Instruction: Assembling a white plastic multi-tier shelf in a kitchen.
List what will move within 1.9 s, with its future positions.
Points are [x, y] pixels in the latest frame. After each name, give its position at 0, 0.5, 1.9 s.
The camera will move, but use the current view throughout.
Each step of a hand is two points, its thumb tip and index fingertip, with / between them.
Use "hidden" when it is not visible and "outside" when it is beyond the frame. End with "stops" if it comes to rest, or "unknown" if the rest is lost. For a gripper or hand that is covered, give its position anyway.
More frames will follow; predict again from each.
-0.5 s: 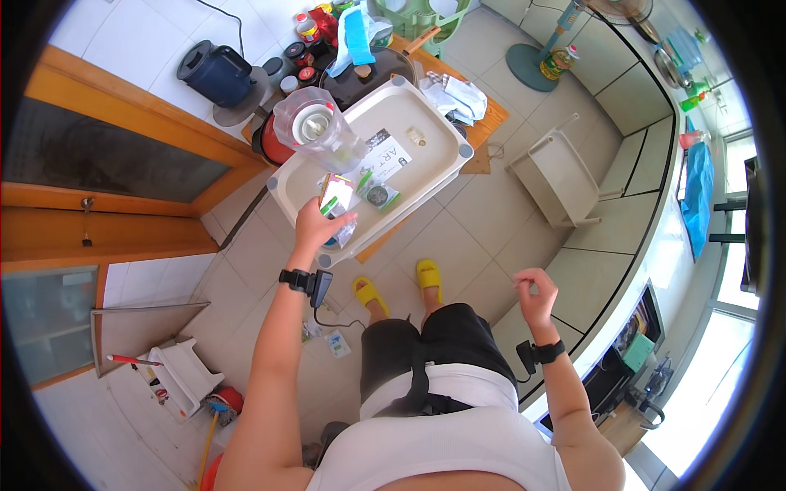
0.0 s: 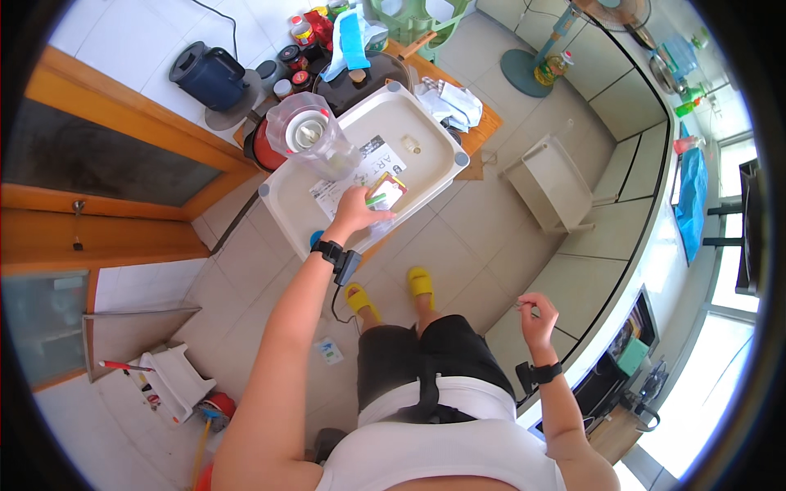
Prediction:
bunch of small packets and wrappers: [384, 194] [216, 302] hidden
left hand: [391, 216]/[371, 197] [227, 300]/[223, 302] [250, 331]/[229, 331]
right hand: [529, 299]/[524, 298] [507, 289]/[501, 288] [498, 270]/[493, 269]

